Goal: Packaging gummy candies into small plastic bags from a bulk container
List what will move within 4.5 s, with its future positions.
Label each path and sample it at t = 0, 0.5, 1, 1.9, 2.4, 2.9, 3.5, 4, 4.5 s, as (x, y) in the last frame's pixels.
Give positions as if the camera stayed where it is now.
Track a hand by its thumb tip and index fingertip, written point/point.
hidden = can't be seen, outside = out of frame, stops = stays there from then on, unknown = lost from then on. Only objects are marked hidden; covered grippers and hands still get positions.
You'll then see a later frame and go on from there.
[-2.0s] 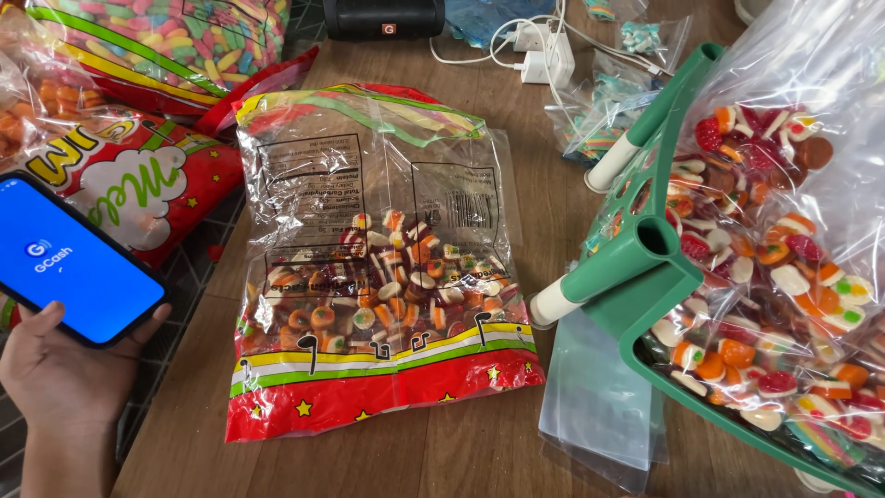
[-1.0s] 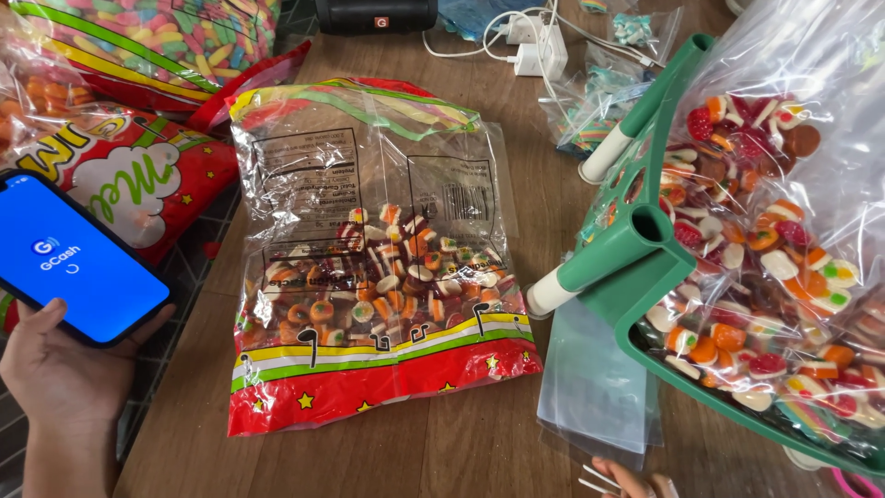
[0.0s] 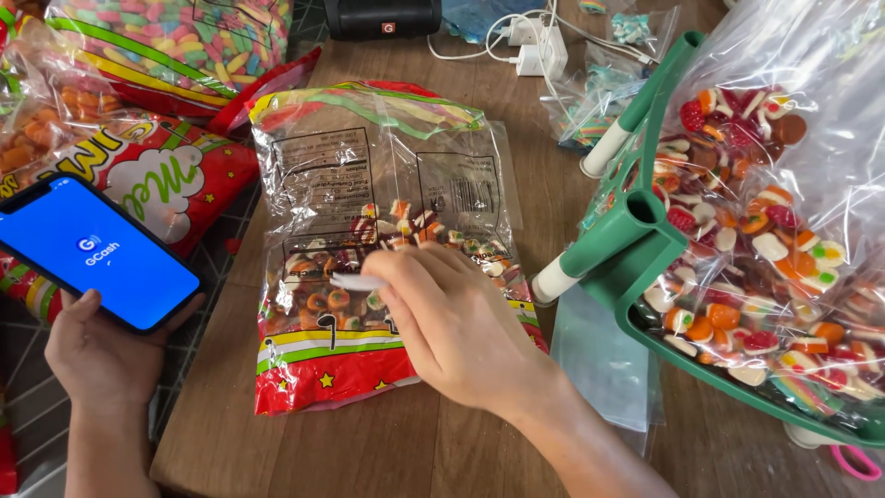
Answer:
black smartphone: (100, 253) (97, 252) (88, 254) (75, 237) (73, 239) (68, 240) (58, 242) stops
white plastic tweezers: (359, 282) (369, 280) (349, 297) (190, 323) (190, 312) (193, 309) (196, 318) (194, 328) (196, 309)
left hand: (102, 298)/(94, 259) (101, 297)/(90, 252) (126, 288)/(90, 262) (92, 306)/(76, 265) (94, 305)/(78, 271) (91, 304)/(78, 267) (89, 305)/(76, 261) (91, 306)/(79, 268) (99, 298)/(83, 263)
right hand: (390, 290)/(374, 280) (395, 289)/(385, 273) (369, 294)/(358, 292) (193, 297)/(147, 303) (208, 290)/(144, 279) (214, 291)/(184, 288) (208, 297)/(174, 294) (195, 304)/(159, 309) (209, 290)/(170, 280)

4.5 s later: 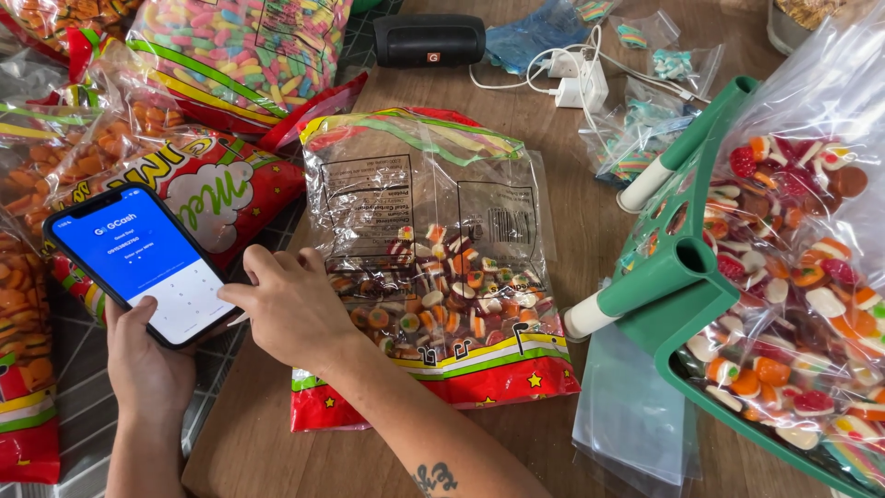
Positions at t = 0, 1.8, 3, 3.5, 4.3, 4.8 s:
black smartphone: (142, 266) (161, 416) stops
white plastic tweezers: (239, 320) (725, 492) (766, 479) (562, 423) (581, 404) (623, 347)
small clear plastic bag: (635, 407) (639, 407) (677, 401) (480, 208) (561, 275) (533, 275)
white and red gummy candy: hidden hidden hidden hidden (553, 400) (547, 273)
right hand: (253, 301)/(219, 290) (665, 446)/(687, 468) (675, 492)/(719, 397) (570, 437)/(565, 376) (605, 416)/(601, 407) (620, 366)/(613, 338)

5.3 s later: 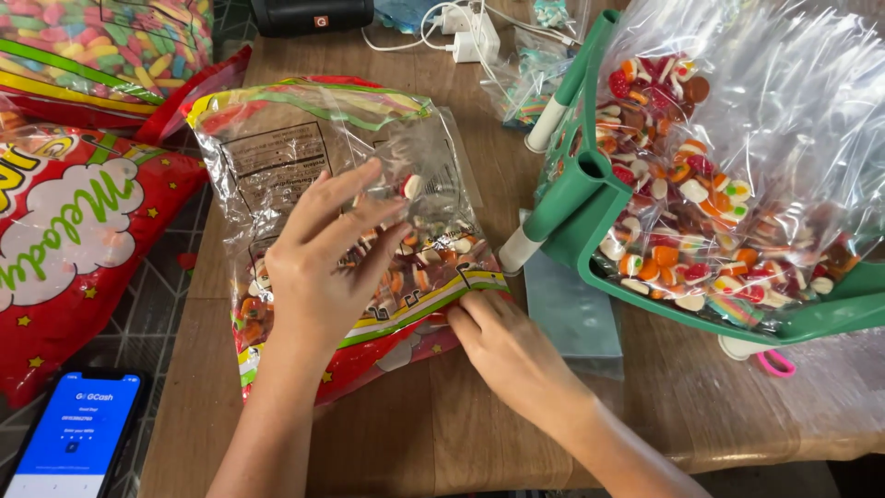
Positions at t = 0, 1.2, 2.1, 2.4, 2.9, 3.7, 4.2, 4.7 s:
white plastic tweezers: hidden (510, 485) hidden hidden (455, 330) (502, 283) (473, 358) (489, 296)
small clear plastic bag: (408, 173) (479, 235) (426, 200) (428, 199) (433, 206) (451, 217) (436, 228) (437, 228)
white and red gummy candy: (412, 187) (468, 224) hidden hidden hidden hidden hidden hidden
red raspberry-shaped gummy candy: hidden (501, 456) (443, 209) (443, 211) (446, 217) (456, 228) (443, 228) (444, 228)
orange and white gummy candy: hidden hidden hidden hidden (431, 332) (473, 285) hidden hidden
left hand: (401, 219)/(402, 207) (472, 274)/(473, 264) (426, 228)/(431, 221) (425, 228)/(432, 224) (428, 236)/(434, 229) (448, 253)/(453, 239) (425, 233)/(435, 227) (425, 234)/(431, 227)
right hand: (485, 338)/(457, 318) (498, 454)/(507, 440) (456, 309)/(456, 312) (453, 317)/(454, 323) (484, 326)/(468, 330) (521, 278)/(507, 273) (484, 345)/(463, 332) (426, 340)/(430, 345)

